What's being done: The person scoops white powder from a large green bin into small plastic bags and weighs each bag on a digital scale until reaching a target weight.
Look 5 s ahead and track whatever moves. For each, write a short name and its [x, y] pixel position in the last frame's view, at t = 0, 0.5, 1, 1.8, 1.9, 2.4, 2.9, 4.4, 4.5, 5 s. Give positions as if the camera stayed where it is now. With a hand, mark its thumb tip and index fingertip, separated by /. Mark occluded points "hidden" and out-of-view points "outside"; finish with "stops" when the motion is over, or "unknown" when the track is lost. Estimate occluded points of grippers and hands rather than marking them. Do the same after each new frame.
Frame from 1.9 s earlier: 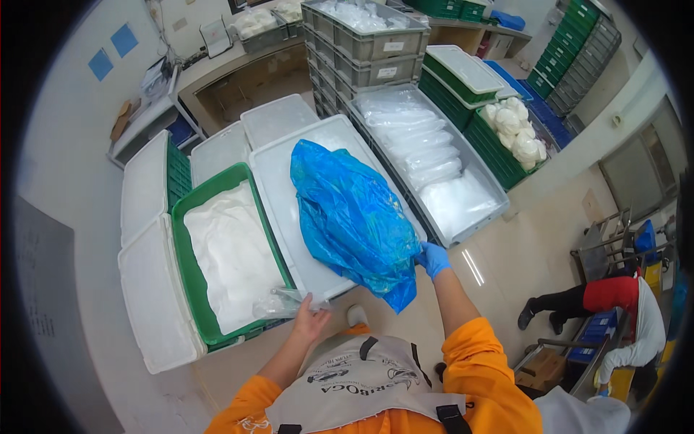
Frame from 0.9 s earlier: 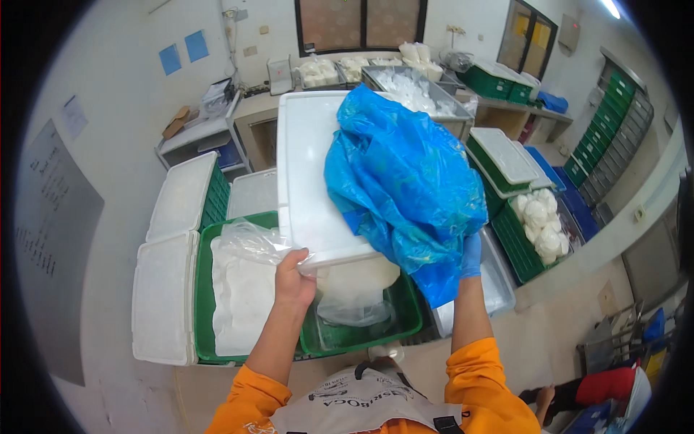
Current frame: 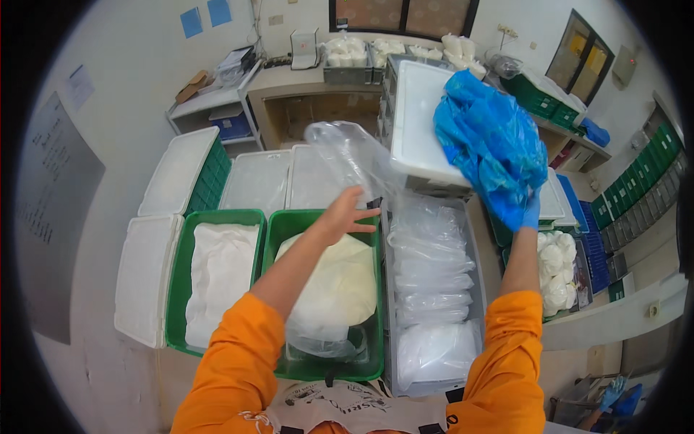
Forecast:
white plastic bin lid: [450, 125] [409, 123] stops
crumpled blue plastic bag: [491, 141] [476, 125] stops
small clear plastic bag: [347, 157] [177, 306] [209, 331] [277, 252] [283, 249] [252, 244] hidden hidden hidden [235, 263]
large translucent sack of powder: [329, 288] [329, 288] [332, 286] [358, 277] [351, 278] [334, 281] [344, 273] [336, 275] [328, 276] [337, 271]
left hand: [360, 188]/[364, 188] [185, 320]/[151, 306] [183, 344]/[178, 327] [298, 309]/[276, 281] [313, 303]/[301, 281] [264, 257]/[266, 253] [284, 290]/[295, 286] [244, 261]/[263, 255] [243, 264]/[255, 263] [274, 297]/[253, 278]
right hand: [535, 183]/[519, 175] [514, 211]/[504, 207] [322, 317]/[329, 308] [377, 308]/[373, 299] [357, 311]/[354, 303] [417, 322]/[421, 314] [353, 223]/[348, 220] [427, 292]/[434, 284] [383, 272]/[386, 261] [325, 257]/[333, 259]

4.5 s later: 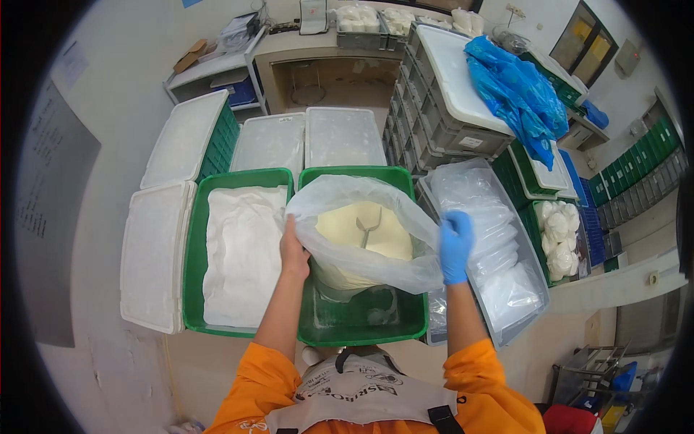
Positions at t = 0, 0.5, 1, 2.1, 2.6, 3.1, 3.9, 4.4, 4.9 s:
small clear plastic bag: hidden [280, 217] [265, 316] [265, 356] [286, 307] [313, 199] [315, 240] [269, 280] [286, 314]
large translucent sack of powder: [363, 233] [373, 226] [375, 245] stops
metal scoop: [369, 219] [369, 219] [369, 207] [369, 217] [381, 241] [428, 267] [306, 367] [364, 258] [367, 233]
left hand: [292, 217]/[300, 217] [326, 253]/[301, 234] [254, 346]/[242, 330] [255, 385]/[250, 369] [257, 335]/[251, 304] [291, 231]/[287, 200] [301, 225]/[290, 173] [238, 297]/[220, 241] [264, 333]/[245, 290]
right hand: [442, 223]/[444, 212] [368, 212]/[375, 214] [369, 222]/[376, 224] [379, 228]/[385, 230] [399, 256]/[407, 254] [465, 247]/[471, 245] [442, 175]/[450, 169] [382, 262]/[389, 261] [378, 249]/[384, 248]

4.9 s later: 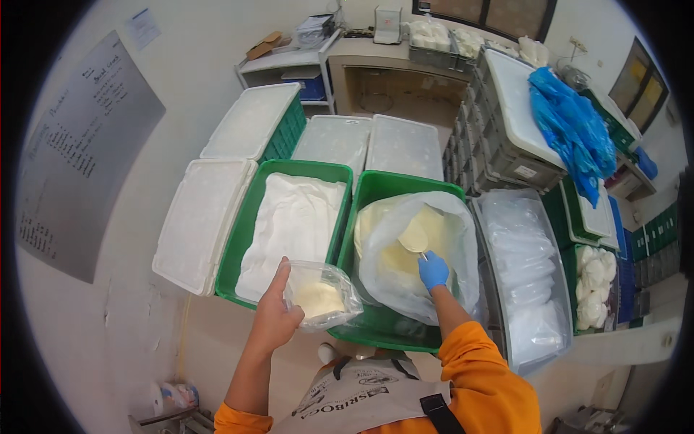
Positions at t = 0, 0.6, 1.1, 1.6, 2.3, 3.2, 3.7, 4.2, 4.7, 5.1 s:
small clear plastic bag: [321, 296] [347, 297] [372, 262] [349, 270] [323, 300] [266, 386] [214, 433] hidden hidden hidden
metal scoop: [414, 237] [451, 251] [378, 264] [368, 253] [398, 254] [428, 257] [395, 255] [194, 327] [156, 396] outside
left hand: [296, 310]/[287, 266] [341, 291]/[333, 258] [353, 274]/[344, 228] [331, 277]/[322, 225] [301, 323]/[285, 273] [257, 405]/[230, 373] outside unknown
right hand: [418, 260]/[425, 260] [480, 286]/[484, 283] [422, 259]/[423, 256] [433, 247]/[436, 242] [394, 255]/[401, 257] [437, 289]/[442, 290] [426, 296]/[429, 289] [226, 329]/[232, 326] [165, 387]/[165, 383] [157, 431]/[155, 428]

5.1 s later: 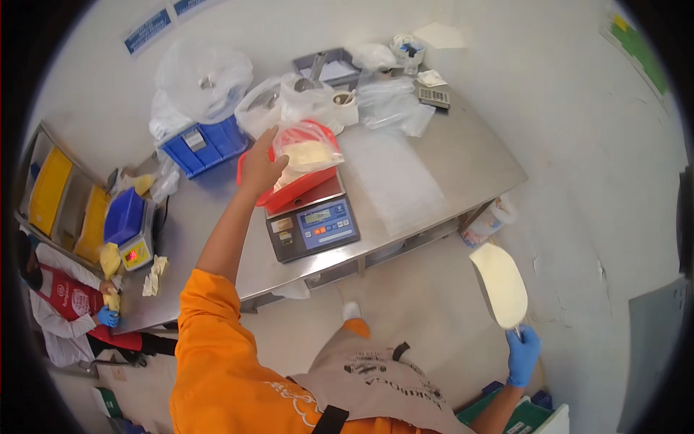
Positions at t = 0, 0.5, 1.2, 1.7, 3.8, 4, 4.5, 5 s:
small clear plastic bag: [306, 155] [307, 153] [292, 153] [288, 149] [293, 147] [292, 144] [310, 149] [306, 141]
metal scoop: [500, 284] [399, 163] [343, 142] [358, 143] [369, 138] [377, 140] [362, 130] [398, 128]
left hand: [278, 154]/[272, 123] [293, 150]/[300, 129] [297, 143]/[300, 123] [283, 121]/[286, 110] [283, 126]/[297, 118] [268, 119]/[277, 104] [300, 133]/[317, 129] [287, 139]/[294, 126]
right hand: [510, 333]/[515, 341] [440, 202]/[450, 205] [385, 154]/[397, 152] [404, 165]/[413, 169] [415, 157]/[422, 157] [426, 162]/[430, 163] [414, 139]/[422, 137] [449, 143]/[455, 143]

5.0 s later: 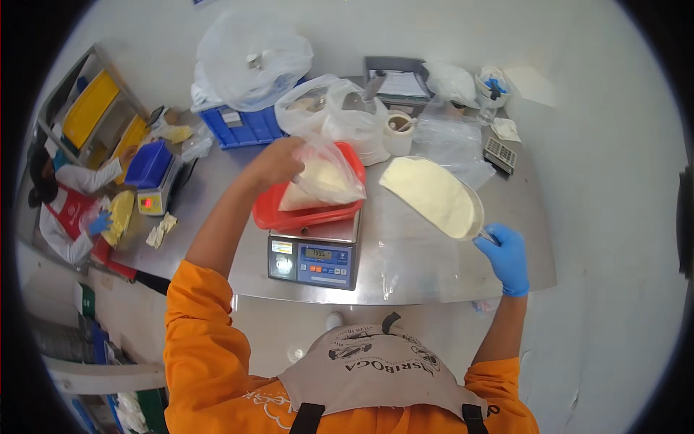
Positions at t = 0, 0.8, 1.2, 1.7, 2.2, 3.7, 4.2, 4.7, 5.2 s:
small clear plastic bag: [322, 179] [534, 235] [525, 239] stops
metal scoop: [433, 197] [572, 337] [570, 343] [558, 322] [514, 262] [469, 223] [489, 343] outside outside
small clear plastic bag: hidden hidden hidden [472, 120] [343, 84] [342, 199] stops
left hand: [302, 169]/[317, 153] [514, 220]/[514, 203] [484, 217]/[488, 200] [456, 128]/[462, 123] [306, 113]/[309, 87] [263, 206]/[259, 185] [248, 215]/[271, 217] [282, 220]/[303, 222] outside/[354, 431]
right hand: [480, 241]/[488, 241] [560, 380]/[557, 385] [555, 384]/[554, 390] [551, 368]/[551, 373] [525, 314]/[528, 318] [500, 273]/[506, 282] [475, 389]/[473, 394] outside outside

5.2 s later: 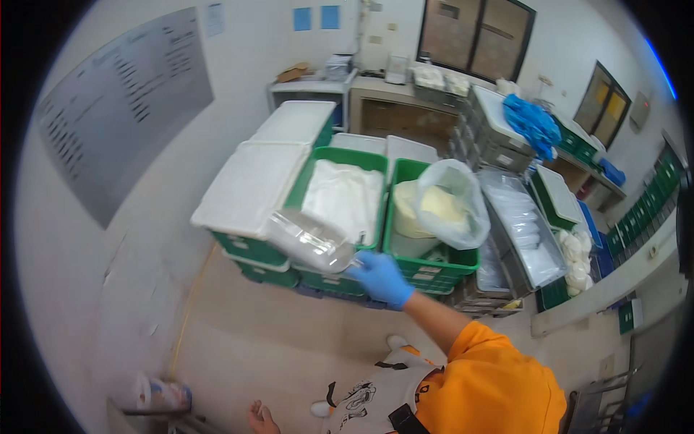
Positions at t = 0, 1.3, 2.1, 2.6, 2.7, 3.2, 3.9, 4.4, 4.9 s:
large translucent sack of powder: [442, 206] [440, 188] [430, 202] [430, 202] [430, 202] [430, 202] hidden hidden hidden
metal scoop: [311, 241] [417, 204] [435, 197] [439, 197] [441, 203] [438, 175] [184, 387] hidden hidden
left hand: [264, 408]/[254, 403] [418, 204]/[409, 187] [424, 246]/[408, 230] [382, 316]/[364, 313] [379, 318]/[361, 316] [351, 353]/[339, 349] outside unknown
right hand: [349, 269]/[353, 265] [427, 213]/[429, 217] [451, 206]/[454, 212] [452, 213]/[456, 216] [455, 218]/[459, 221] [464, 193]/[471, 193] [211, 361]/[214, 352] unknown

